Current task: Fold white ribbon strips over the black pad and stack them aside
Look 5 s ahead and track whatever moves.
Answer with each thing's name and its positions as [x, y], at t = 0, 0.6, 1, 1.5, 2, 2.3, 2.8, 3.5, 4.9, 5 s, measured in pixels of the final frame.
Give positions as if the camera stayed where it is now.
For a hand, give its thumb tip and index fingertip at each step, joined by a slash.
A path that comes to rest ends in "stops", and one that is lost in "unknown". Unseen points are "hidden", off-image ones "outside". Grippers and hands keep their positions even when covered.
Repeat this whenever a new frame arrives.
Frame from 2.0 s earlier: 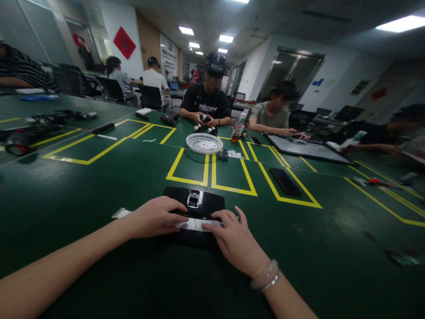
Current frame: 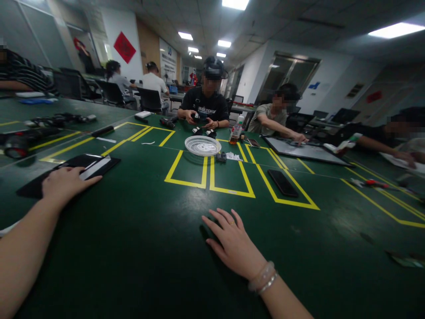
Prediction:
black rectangular pad: [70, 174] [70, 174] [70, 174] [71, 174] [99, 169] [179, 201] [194, 220] [191, 219] [122, 168] [104, 168]
white flat ribbon strip: [68, 184] [114, 180] [174, 226] [223, 180] [229, 175] [234, 178] [208, 179] [173, 220] [110, 183] [93, 183]
left hand: [100, 175]/[87, 177] [135, 179]/[133, 173] [175, 232]/[189, 223] [111, 175]/[93, 171] [135, 176]/[135, 170] [165, 222]/[175, 194] [180, 248]/[195, 213] [178, 236]/[189, 228] [137, 180]/[133, 167] [125, 175]/[118, 165]
right hand: [211, 239]/[203, 218] [211, 236]/[202, 217] [206, 242]/[204, 237] [239, 202]/[238, 200] [242, 199]/[241, 198] [246, 198]/[245, 197] [229, 209]/[226, 200] [214, 236]/[201, 229] [215, 230]/[204, 218] [214, 230]/[204, 218]

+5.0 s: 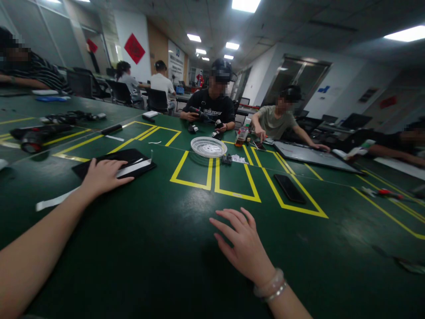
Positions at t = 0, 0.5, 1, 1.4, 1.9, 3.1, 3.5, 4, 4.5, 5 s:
black rectangular pad: [114, 166] [97, 169] [97, 173] [97, 173] [95, 170] [198, 226] [196, 222] [196, 222] [190, 214] [114, 167]
white flat ribbon strip: [103, 180] [86, 182] [130, 183] [179, 224] [237, 177] [246, 195] [182, 222] [178, 228] [174, 219] [105, 178]
left hand: [133, 174]/[127, 163] [119, 174]/[107, 168] [149, 183]/[150, 171] [180, 234]/[198, 217] [123, 173]/[112, 162] [185, 256]/[203, 215] [186, 234]/[195, 232] [187, 248]/[197, 233] [183, 239]/[196, 206] [133, 175]/[124, 164]
right hand: [220, 233]/[211, 221] [221, 233]/[210, 221] [220, 234]/[209, 223] [212, 241]/[209, 234] [248, 204]/[246, 200] [250, 204]/[246, 198] [220, 240]/[210, 233] [215, 243]/[207, 238] [226, 228]/[218, 217] [227, 226]/[219, 216]

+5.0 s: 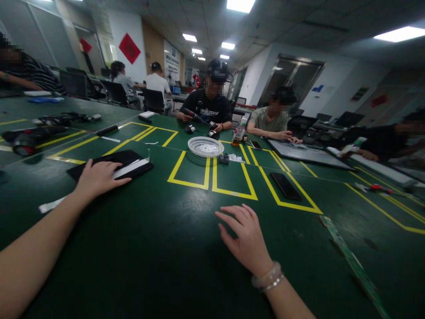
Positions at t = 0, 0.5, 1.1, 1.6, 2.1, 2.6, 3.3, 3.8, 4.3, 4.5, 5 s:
black rectangular pad: [110, 168] [98, 171] [79, 175] [79, 175] [80, 172] [175, 191] [192, 215] [192, 215] [186, 209] [159, 175] [76, 173]
white flat ribbon strip: [101, 180] [113, 180] [127, 179] [167, 229] [233, 179] [239, 177] [184, 211] [177, 223] [171, 217] [142, 189] [74, 184]
right hand: [224, 224]/[216, 215] [224, 224]/[216, 216] [222, 226]/[214, 221] [210, 240]/[204, 234] [247, 201]/[248, 197] [252, 199]/[251, 194] [219, 229]/[209, 223] [212, 237]/[206, 231] [219, 227]/[211, 215] [221, 226]/[213, 214] [220, 227]/[212, 218]

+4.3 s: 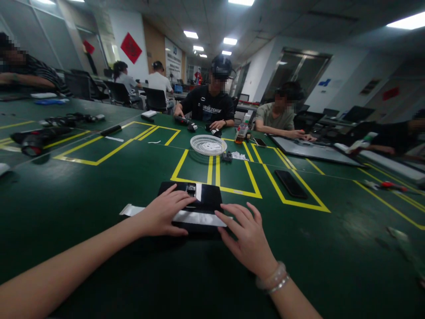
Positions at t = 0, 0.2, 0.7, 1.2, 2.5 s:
black rectangular pad: [189, 207] [161, 173] [81, 172] stops
white flat ribbon strip: [174, 215] [145, 187] [79, 183] [86, 181] [252, 179]
left hand: [186, 229]/[196, 198] [166, 193]/[165, 170] [110, 173]/[93, 167] [113, 171]/[102, 167] [108, 174]/[88, 169]
right hand: [223, 226]/[215, 214] [225, 224]/[217, 213] [224, 225]/[216, 216] [224, 226]/[215, 216] [262, 196]/[260, 194]

